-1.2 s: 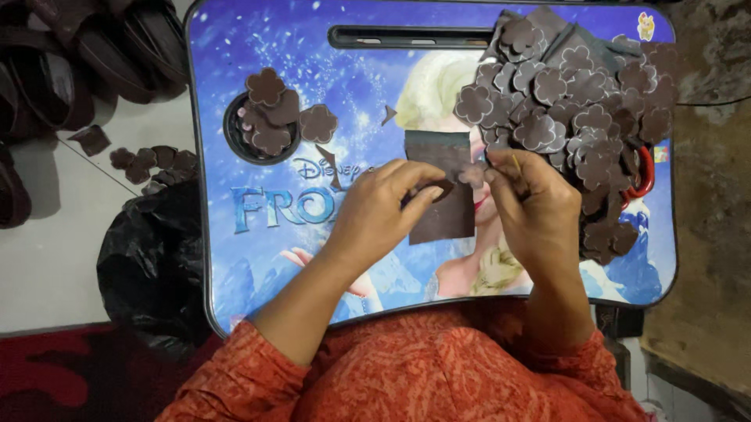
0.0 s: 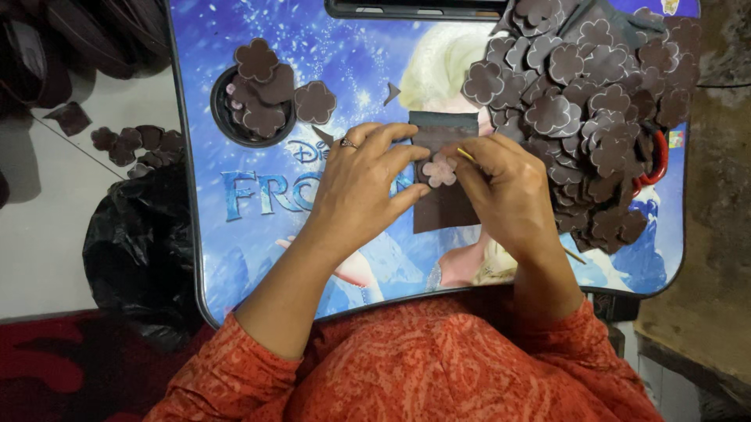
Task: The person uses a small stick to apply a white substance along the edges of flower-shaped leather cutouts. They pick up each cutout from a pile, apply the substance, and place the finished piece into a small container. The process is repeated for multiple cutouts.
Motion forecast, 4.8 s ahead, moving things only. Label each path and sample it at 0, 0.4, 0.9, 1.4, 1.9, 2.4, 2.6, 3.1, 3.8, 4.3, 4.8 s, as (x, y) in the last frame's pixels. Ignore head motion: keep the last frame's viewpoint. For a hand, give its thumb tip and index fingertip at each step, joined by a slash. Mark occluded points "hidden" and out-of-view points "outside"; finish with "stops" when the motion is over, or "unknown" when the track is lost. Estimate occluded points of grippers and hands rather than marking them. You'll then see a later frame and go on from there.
pale pink flower template: (439, 171) (437, 171) (434, 172) (437, 168) (438, 170) (438, 169) (436, 168) (441, 168) (429, 167) (425, 166) (423, 163)
thin yellow marking stick: (467, 155) (462, 157) (457, 161) (478, 173) (469, 173) (468, 171) (467, 171) (474, 170) (459, 182) (455, 181) (445, 171)
left hand: (421, 191)/(422, 155) (414, 184)/(421, 152) (417, 177)/(418, 156) (424, 172)/(418, 160) (424, 173)/(419, 161) (424, 171)/(418, 161) (423, 170)/(417, 160) (423, 186)/(438, 168) (416, 210)/(423, 187) (411, 209)/(421, 182) (409, 212)/(418, 178)
right hand: (456, 159)/(451, 147) (453, 157)/(446, 146) (451, 159)/(446, 148) (457, 181)/(464, 159) (446, 190)/(457, 158) (445, 189)/(457, 157) (443, 189)/(455, 156) (456, 186)/(463, 161) (440, 174)/(437, 175) (434, 171)/(433, 173) (426, 164)/(425, 167)

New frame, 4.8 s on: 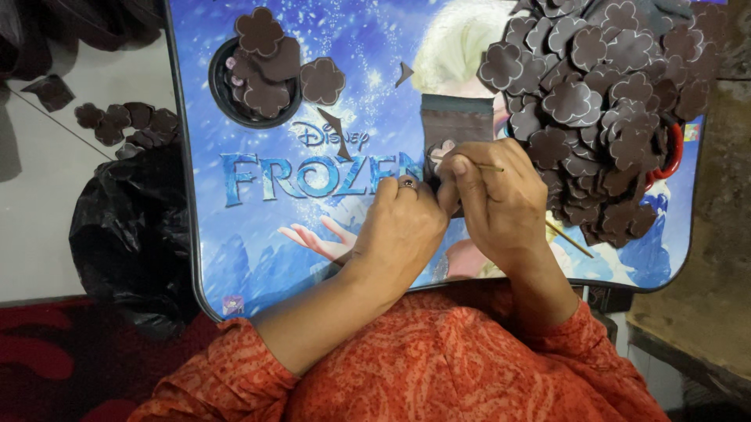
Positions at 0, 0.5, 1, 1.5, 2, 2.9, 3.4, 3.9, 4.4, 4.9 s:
thin yellow marking stick: (476, 165) (475, 160) (477, 160) (486, 151) (497, 149) (508, 160) (503, 174) (502, 180) (497, 184) (498, 187)
left hand: (428, 206)/(439, 171) (427, 203)/(440, 165) (426, 202)/(441, 160) (428, 205)/(440, 163) (427, 202)/(443, 157) (433, 199)/(447, 154) (435, 198)/(446, 156) (437, 192)/(446, 160) (437, 177)/(449, 157) (434, 176)/(452, 160)
right hand: (455, 157)/(455, 160) (454, 150)/(457, 155) (455, 150)/(456, 155) (470, 141)/(470, 145) (478, 138)/(479, 142) (490, 148)/(497, 153) (486, 164)/(493, 170) (483, 171)/(495, 179) (480, 175)/(484, 181) (480, 178)/(484, 184)

